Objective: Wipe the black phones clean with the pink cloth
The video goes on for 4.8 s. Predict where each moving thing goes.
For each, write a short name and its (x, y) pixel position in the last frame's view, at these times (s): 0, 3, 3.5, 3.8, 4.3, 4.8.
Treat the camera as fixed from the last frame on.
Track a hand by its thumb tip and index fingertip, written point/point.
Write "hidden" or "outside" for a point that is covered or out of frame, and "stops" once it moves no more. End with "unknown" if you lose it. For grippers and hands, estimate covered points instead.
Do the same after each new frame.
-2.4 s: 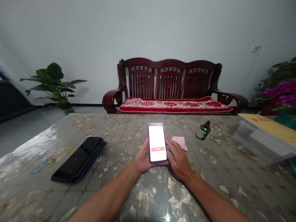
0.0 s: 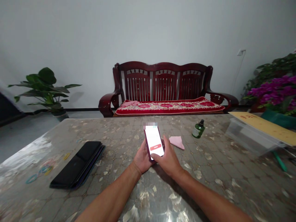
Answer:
pink cloth: (177, 142) (177, 142) (177, 142) (177, 142) (175, 139) (165, 139)
left hand: (149, 139)/(159, 137) (148, 150)/(149, 148) (147, 151)/(149, 149) (150, 150)/(152, 146) (156, 141)/(157, 137) (163, 139)/(165, 137)

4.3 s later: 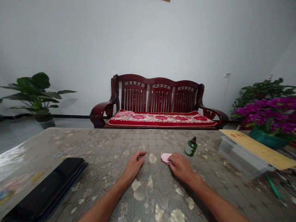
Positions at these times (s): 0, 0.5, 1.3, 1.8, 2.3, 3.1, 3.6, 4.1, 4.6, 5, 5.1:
pink cloth: (166, 158) (155, 157) (149, 170) (145, 162) (142, 157) (140, 156) (140, 154) (147, 146) (144, 148) (146, 147) (147, 148)
green spray bottle: (191, 148) (191, 148) (191, 148) (191, 148) (191, 147) (156, 159) stops
left hand: (147, 159)/(148, 154) (153, 157)/(156, 155) (141, 150)/(157, 158) (142, 152)/(149, 145) (137, 149)/(143, 142) (137, 146)/(140, 141) (137, 146)/(138, 139) (142, 136)/(145, 131) (139, 139)/(139, 134) (142, 139)/(143, 134) (142, 139)/(143, 134)
right hand: (169, 163)/(168, 164) (159, 155)/(157, 157) (152, 162)/(147, 158) (196, 139)/(207, 132) (186, 147)/(192, 142) (162, 149)/(161, 144) (160, 144)/(152, 151) (159, 143)/(155, 148) stops

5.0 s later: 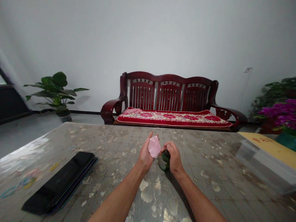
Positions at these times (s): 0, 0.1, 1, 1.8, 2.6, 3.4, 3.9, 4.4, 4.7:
pink cloth: (154, 147) (155, 147) (155, 146) (155, 146) (155, 145) (149, 151) (149, 151) (147, 150) (145, 150)
left hand: (150, 137)/(151, 132) (150, 137)/(151, 132) (151, 136)/(152, 131) (151, 137)/(152, 131) (151, 136)/(153, 131) (143, 141)/(144, 135) (143, 142)/(144, 136) (141, 141)/(141, 135) (139, 141)/(139, 135)

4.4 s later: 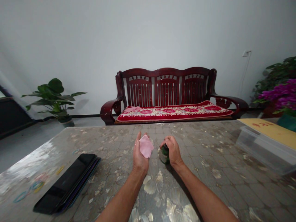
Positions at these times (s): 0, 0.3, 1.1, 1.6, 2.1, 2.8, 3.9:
pink cloth: (146, 146) (145, 146) (145, 147) (143, 147) (145, 148) (148, 149) (153, 148)
green spray bottle: (164, 154) (164, 154) (163, 154) (163, 154) (178, 147) (229, 148) (230, 149)
left hand: (139, 138)/(139, 132) (137, 138)/(137, 133) (138, 139)/(140, 133) (136, 139)/(138, 134) (139, 143)/(141, 135) (144, 141)/(147, 135) (149, 149)/(149, 151)
right hand: (166, 139)/(165, 141) (166, 139)/(165, 141) (166, 139)/(166, 141) (166, 139)/(165, 140) (175, 147)/(176, 139) (224, 143)/(243, 140) (155, 147)/(153, 148)

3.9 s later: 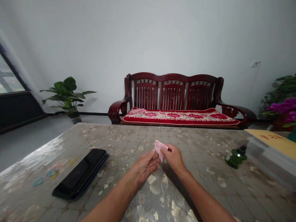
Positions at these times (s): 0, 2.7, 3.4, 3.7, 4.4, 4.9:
pink cloth: (160, 150) (166, 152) (172, 146) (174, 145) (176, 156) (171, 159)
black phone with glossy blue-black back: (81, 171) (113, 160) (153, 165) (157, 164) (165, 162) (163, 162)
left hand: (156, 150)/(156, 152) (107, 150)/(121, 158) (152, 156)/(159, 163) unknown
right hand: (162, 149)/(160, 150) (167, 151)/(167, 150) (173, 146)/(174, 147) (175, 145)/(176, 146) (177, 156)/(173, 154) (171, 162)/(170, 163)

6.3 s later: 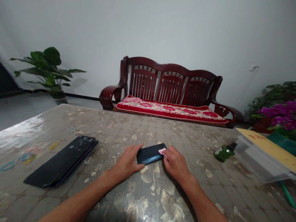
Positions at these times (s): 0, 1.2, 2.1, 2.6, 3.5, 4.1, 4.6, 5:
pink cloth: (163, 152) (162, 150) (158, 147) (154, 146) (144, 152) (152, 148) (143, 152) (149, 156)
right hand: (165, 156)/(159, 154) (163, 152)/(159, 152) (157, 150)/(154, 149) (154, 149)/(151, 149) (147, 155)/(144, 156) (155, 151)/(150, 151) (147, 155)/(143, 156) (153, 160)/(148, 159)

